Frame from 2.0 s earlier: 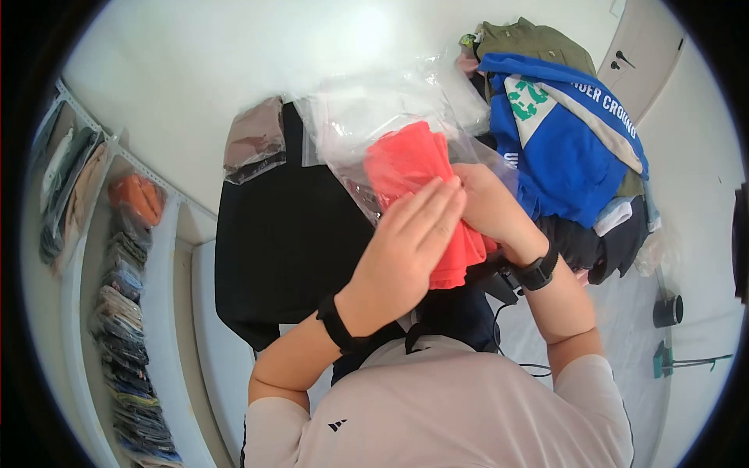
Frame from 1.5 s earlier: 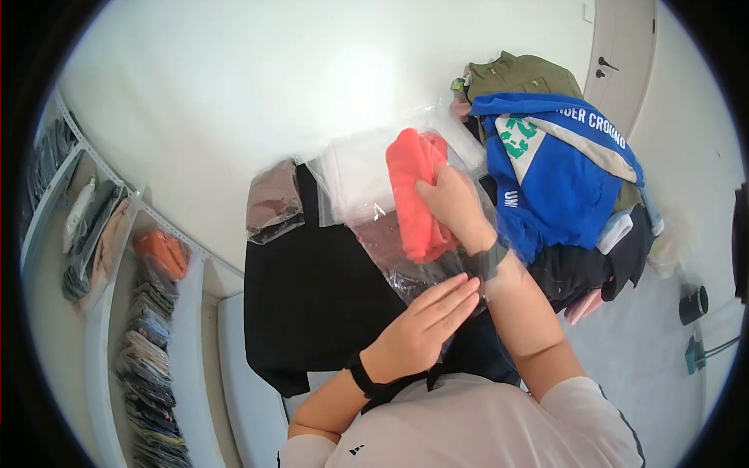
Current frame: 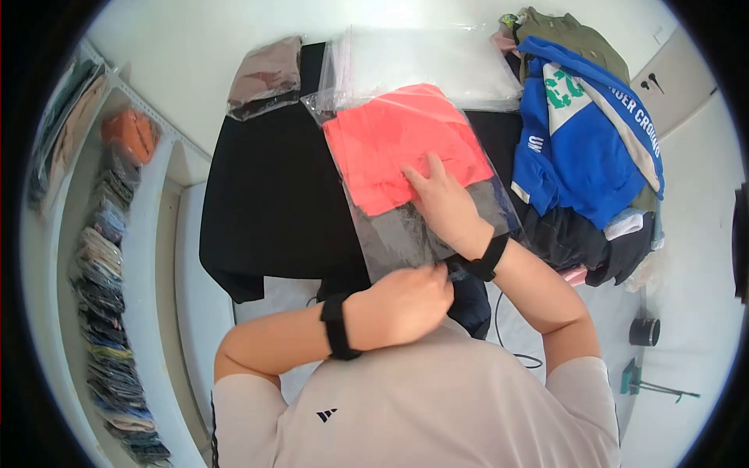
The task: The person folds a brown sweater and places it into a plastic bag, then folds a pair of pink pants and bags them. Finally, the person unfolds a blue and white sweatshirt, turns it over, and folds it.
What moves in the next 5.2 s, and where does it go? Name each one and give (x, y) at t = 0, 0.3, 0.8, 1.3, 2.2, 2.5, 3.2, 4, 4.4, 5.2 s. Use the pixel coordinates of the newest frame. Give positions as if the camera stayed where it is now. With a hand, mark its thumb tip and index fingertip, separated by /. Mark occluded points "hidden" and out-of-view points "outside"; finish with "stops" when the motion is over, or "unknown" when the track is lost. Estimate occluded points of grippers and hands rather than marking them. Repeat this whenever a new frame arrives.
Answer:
folded coral pink pants: (405, 146) (389, 130) (384, 133) (390, 148) (397, 149) (403, 100) (409, 183) (400, 177) stops
clear plastic bag: (415, 181) (403, 173) (391, 185) (395, 202) (399, 78) (403, 53) (408, 193) (405, 183) stops
left hand: (424, 333)/(441, 310) (410, 280)/(416, 256) (306, 223)/(308, 242) (302, 222)/(305, 242) (245, 51)/(267, 62) (248, 49)/(272, 62) (315, 225)/(326, 242) (301, 200)/(285, 177) (388, 220)/(398, 170) (389, 219)/(398, 173)
right hand: (422, 203)/(409, 168) (404, 179)/(390, 146) (487, 241)/(480, 248) (484, 201)/(484, 210) (515, 35)/(494, 44) (537, 41)/(513, 48) (499, 213)/(489, 226) (407, 219)/(405, 186) (431, 209)/(419, 177) (428, 208)/(417, 180)

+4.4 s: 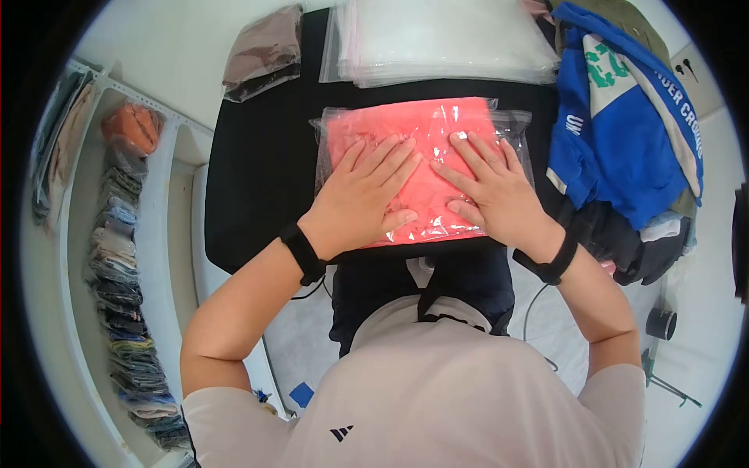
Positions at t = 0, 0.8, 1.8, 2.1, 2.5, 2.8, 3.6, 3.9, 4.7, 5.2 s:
folded coral pink pants: (421, 171) (422, 165) (418, 145) (424, 154) (427, 159) (421, 151) (401, 175) (363, 141) (367, 111) (390, 157)
clear plastic bag: (424, 173) (423, 166) (419, 147) (425, 156) (428, 161) (423, 151) (403, 176) (363, 141) (365, 111) (390, 158)
left hand: (405, 215)/(416, 158) (406, 212)/(416, 158) (400, 195)/(411, 138) (400, 194)/(410, 139) (389, 193)/(401, 138) (375, 241)/(379, 181) (286, 192)/(304, 199) (221, 147)/(263, 128) (273, 179)/(274, 159) (309, 181)/(312, 172)
right hand: (455, 203)/(441, 165) (452, 201)/(439, 166) (456, 189)/(435, 152) (458, 187)/(438, 145) (485, 204)/(475, 163) (481, 203)/(473, 162) (504, 199)/(496, 144) (456, 146)/(462, 137) (464, 109)/(461, 106) (475, 174)/(466, 147)

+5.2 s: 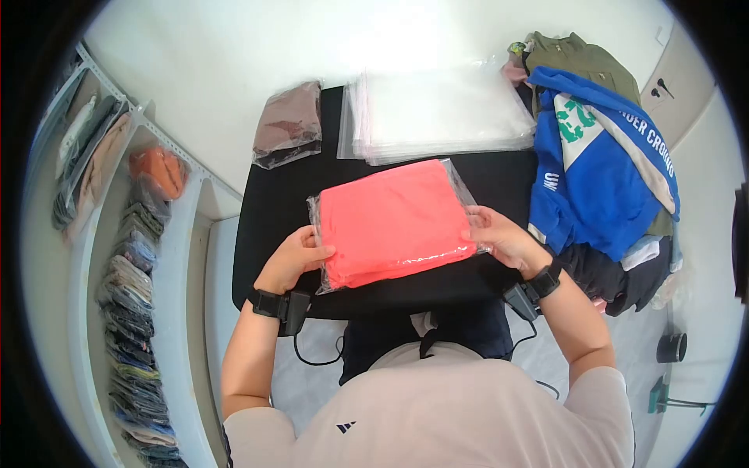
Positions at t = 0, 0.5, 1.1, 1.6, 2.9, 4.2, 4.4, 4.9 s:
folded coral pink pants: (396, 223) (397, 219) (299, 111) (284, 107) stops
clear plastic bag: (396, 225) (397, 220) (299, 112) (284, 108) stops
blue and white sweatshirt: (603, 166) (603, 166) (603, 166) (603, 166) (597, 177) (473, 238) (437, 237) (243, 153)
left hand: (332, 241)/(333, 235) (327, 220)/(349, 220) (244, 130)/(261, 120) (286, 123)/(283, 119) (317, 205)/(325, 196) (380, 216)/(396, 214) (300, 206)/(314, 193) unknown
right hand: (463, 234)/(457, 213) (473, 220)/(463, 213) (497, 217)/(483, 212) (504, 229)/(497, 220) (644, 169)/(638, 168) (538, 186)/(541, 164) (544, 177)/(546, 170) outside

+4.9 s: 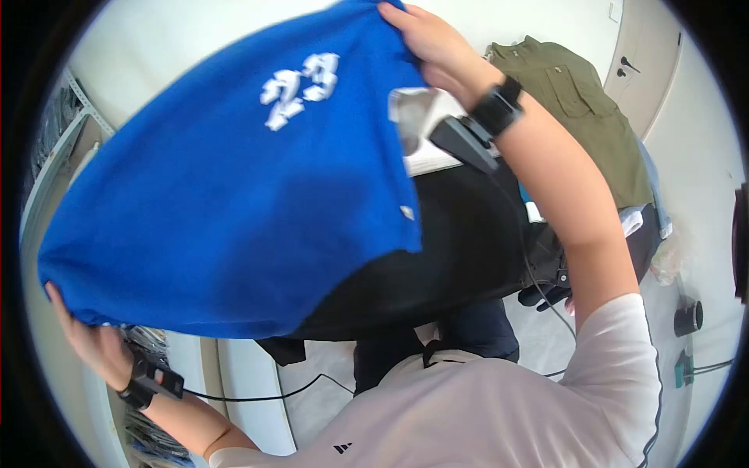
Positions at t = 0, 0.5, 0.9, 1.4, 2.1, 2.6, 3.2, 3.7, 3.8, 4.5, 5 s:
blue and white sweatshirt: (246, 187) (349, 199) (385, 233) (387, 234) (410, 234) (423, 239) (425, 238) (423, 244) (421, 250) (427, 248) (427, 241)
left hand: (58, 285)/(72, 265) (326, 296)/(323, 267) (477, 339)/(494, 308) (304, 281)/(281, 259) (317, 194)/(319, 204) (296, 197)/(296, 190) (345, 181)/(338, 176) (351, 136)/(354, 127) (330, 174)/(332, 167) (313, 217)/(309, 215) (310, 188)/(303, 179)
right hand: (380, 8)/(362, 18) (383, 83)/(374, 87) (448, 188)/(454, 177) (475, 195)/(472, 189) (494, 263)/(511, 231) (565, 232)/(558, 230) (546, 247)/(548, 250) (546, 244)/(548, 248) (546, 244)/(548, 248) (435, 135)/(445, 135) (462, 124)/(463, 118)

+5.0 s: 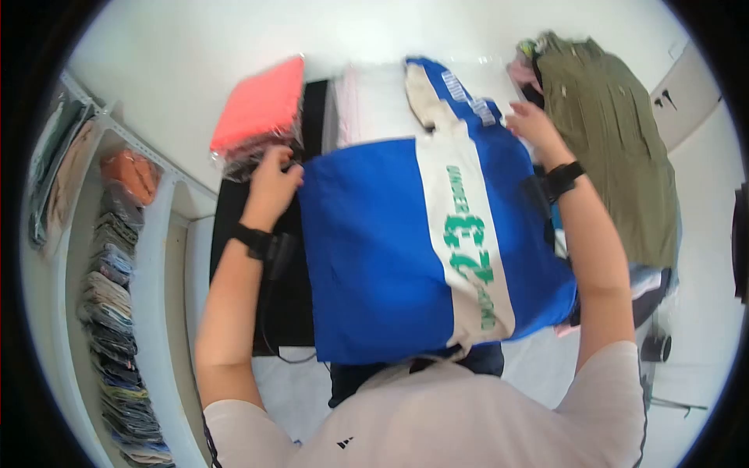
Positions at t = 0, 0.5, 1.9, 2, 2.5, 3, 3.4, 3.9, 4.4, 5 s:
blue and white sweatshirt: (433, 246) (433, 261) (435, 259) (431, 256) (437, 271) (427, 242) (437, 246) (463, 235) (459, 236) (432, 241)
left hand: (297, 167)/(289, 153) (310, 357)/(311, 353) (311, 355)/(312, 348) (315, 359)/(317, 352) (303, 364)/(311, 359) (287, 291)/(303, 281) (394, 306)/(396, 297) (482, 286)/(495, 257) (391, 231)/(387, 211) (312, 285)/(306, 278)
right hand: (507, 118)/(506, 109) (580, 299)/(577, 304) (530, 336)/(540, 334) (509, 347)/(512, 326) (496, 364)/(492, 353) (551, 235)/(532, 233) (512, 330)/(522, 328) (556, 305)/(564, 281) (566, 289)/(564, 285) (563, 285)/(568, 289)

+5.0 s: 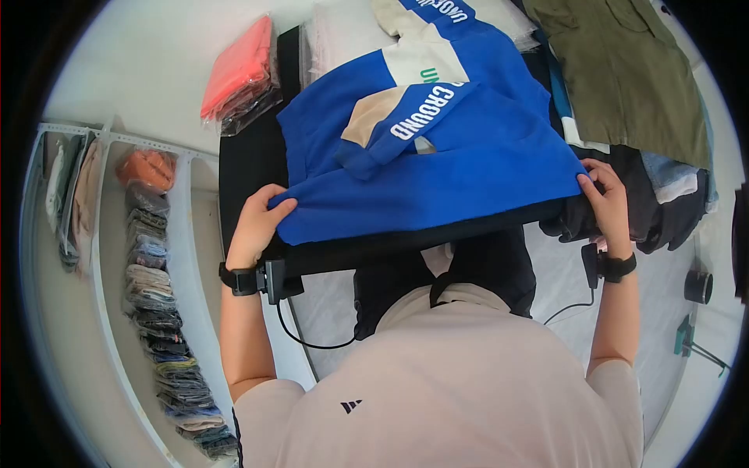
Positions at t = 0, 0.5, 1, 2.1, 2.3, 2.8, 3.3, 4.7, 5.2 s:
blue and white sweatshirt: (415, 140) (419, 142) (447, 133) (410, 147) (408, 149) (412, 148) (401, 140) (408, 163) (435, 149)
left hand: (299, 205)/(295, 201) (287, 174)/(278, 159) (354, 119)/(354, 104) (282, 230)/(293, 215) (270, 227)/(278, 212) (345, 225)/(354, 186) (282, 193)/(287, 166) (286, 167)/(294, 152) (406, 156)/(434, 86)
right hand: (580, 179)/(588, 184) (578, 181)/(592, 186) (583, 185)/(592, 179) (583, 186)/(584, 173) (582, 185)/(585, 173) (504, 193)/(485, 155) (518, 199)/(514, 153) (533, 133)/(523, 132) (538, 148)/(530, 124)

